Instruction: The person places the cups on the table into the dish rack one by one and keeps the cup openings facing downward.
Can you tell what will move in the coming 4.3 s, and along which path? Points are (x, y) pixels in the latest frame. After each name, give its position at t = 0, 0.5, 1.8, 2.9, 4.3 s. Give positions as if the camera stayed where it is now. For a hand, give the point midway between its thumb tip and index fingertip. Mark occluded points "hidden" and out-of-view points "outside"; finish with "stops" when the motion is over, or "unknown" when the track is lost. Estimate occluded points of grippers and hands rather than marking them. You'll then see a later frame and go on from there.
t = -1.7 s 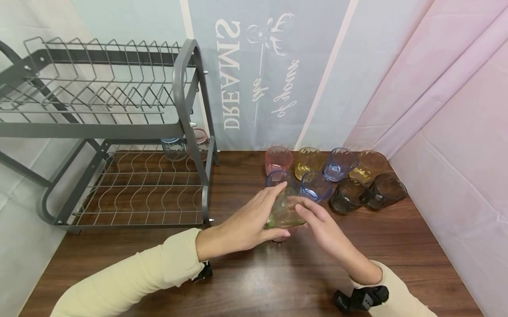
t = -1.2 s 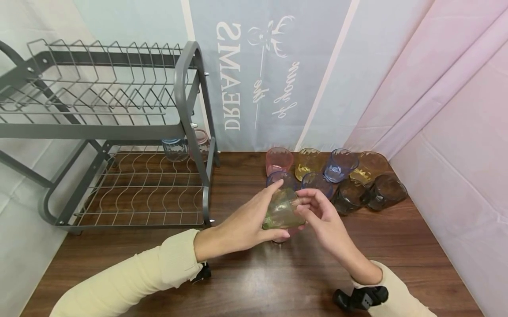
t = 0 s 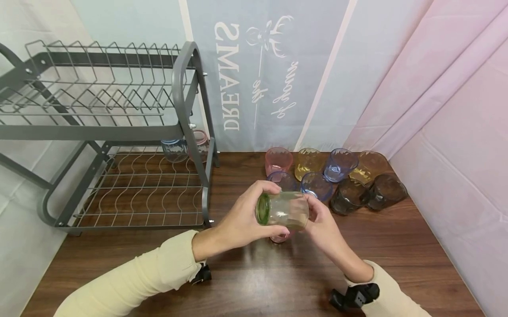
green glass cup: (282, 209) (274, 210) (258, 207) (226, 228) (141, 164)
left hand: (287, 214) (289, 212) (274, 210) (243, 234) (148, 157)
right hand: (295, 210) (303, 213) (292, 221) stops

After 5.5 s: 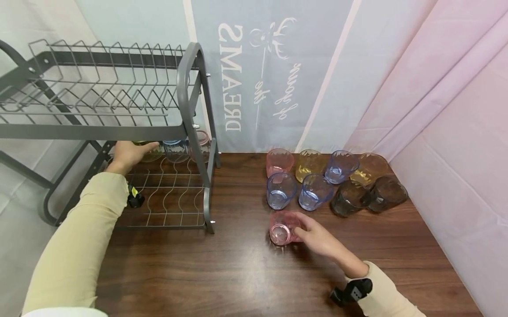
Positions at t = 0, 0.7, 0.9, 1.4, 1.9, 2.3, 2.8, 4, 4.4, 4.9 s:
pink glass cup: (283, 229) (283, 229) (283, 229) (283, 229) (283, 229) (283, 229) (284, 227) (282, 221) (277, 219) (269, 224)
left hand: (145, 133) (148, 135) (153, 138) (146, 133) (143, 137) (132, 146) (148, 180) (234, 206) (261, 211) (273, 222)
right hand: (292, 225) (291, 225) (290, 224) (288, 223) (289, 223) (290, 223) (291, 222) (291, 211) (288, 210) (273, 214)

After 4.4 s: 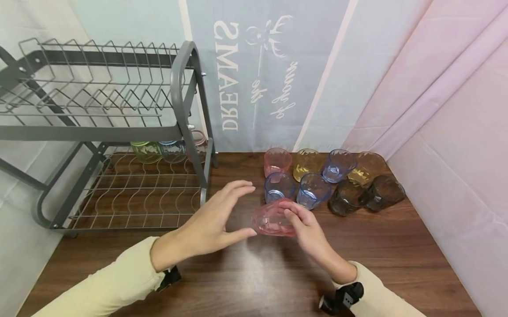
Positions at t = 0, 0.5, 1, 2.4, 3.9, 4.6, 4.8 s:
pink glass cup: (275, 219) (267, 224) (267, 224) (263, 221) (263, 222) (234, 207) (220, 210)
left hand: (259, 212) (271, 223) (271, 221) (271, 223) (277, 221) (247, 207) (231, 205)
right hand: (286, 210) (271, 214) (270, 214) (269, 225) unknown

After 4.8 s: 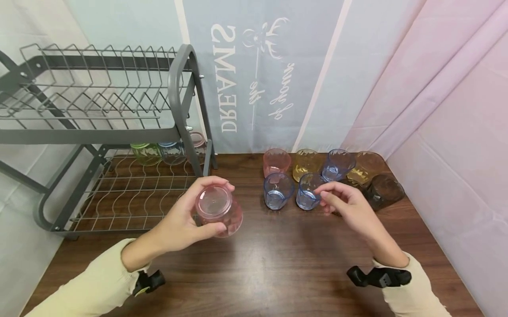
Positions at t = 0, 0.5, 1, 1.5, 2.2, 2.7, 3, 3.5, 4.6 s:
pink glass cup: (218, 210) (159, 195) (128, 177) (105, 165) (98, 156) (114, 154) (116, 154) stops
left hand: (230, 205) (166, 186) (133, 165) (111, 153) (104, 143) (120, 138) (118, 140) (121, 143) (122, 145)
right hand: (324, 196) (375, 182) (412, 180) (419, 184) (408, 189) (403, 189) stops

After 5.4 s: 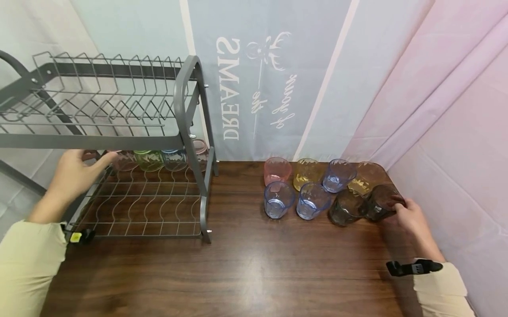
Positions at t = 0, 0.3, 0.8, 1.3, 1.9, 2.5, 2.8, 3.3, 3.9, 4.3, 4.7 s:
dark smoky gray glass cup: (381, 203) (382, 202) (391, 202) (399, 201) (383, 197) (354, 201) (344, 203) (308, 213) (276, 217) (275, 219) (272, 219)
left hand: (111, 153) (110, 167) (139, 198) (173, 213) (209, 227) (235, 226) (240, 220) (259, 214) (276, 222) stops
right hand: (404, 202) (403, 202) (414, 202) (421, 200) (406, 192) (374, 192) (362, 193) (323, 201) (289, 207) (283, 210) (283, 212)

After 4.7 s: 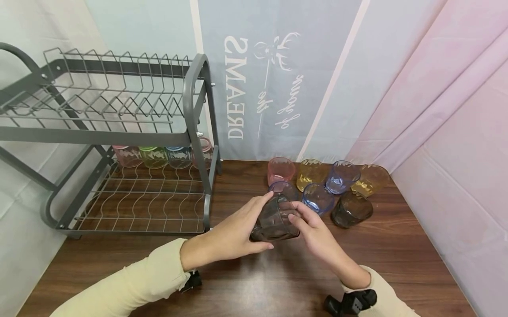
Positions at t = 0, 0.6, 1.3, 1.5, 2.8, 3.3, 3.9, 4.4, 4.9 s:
dark smoky gray glass cup: (275, 219) (277, 216) (268, 216) (266, 217) (230, 218) (187, 213) (155, 189) (166, 176) (181, 171)
left hand: (278, 220) (276, 218) (272, 209) (271, 210) (243, 217) (198, 206) (163, 178) (173, 166) (184, 160)
right hand: (287, 212) (285, 215) (278, 221) (279, 219) (337, 203) (369, 198) (381, 197) (370, 203) (366, 204)

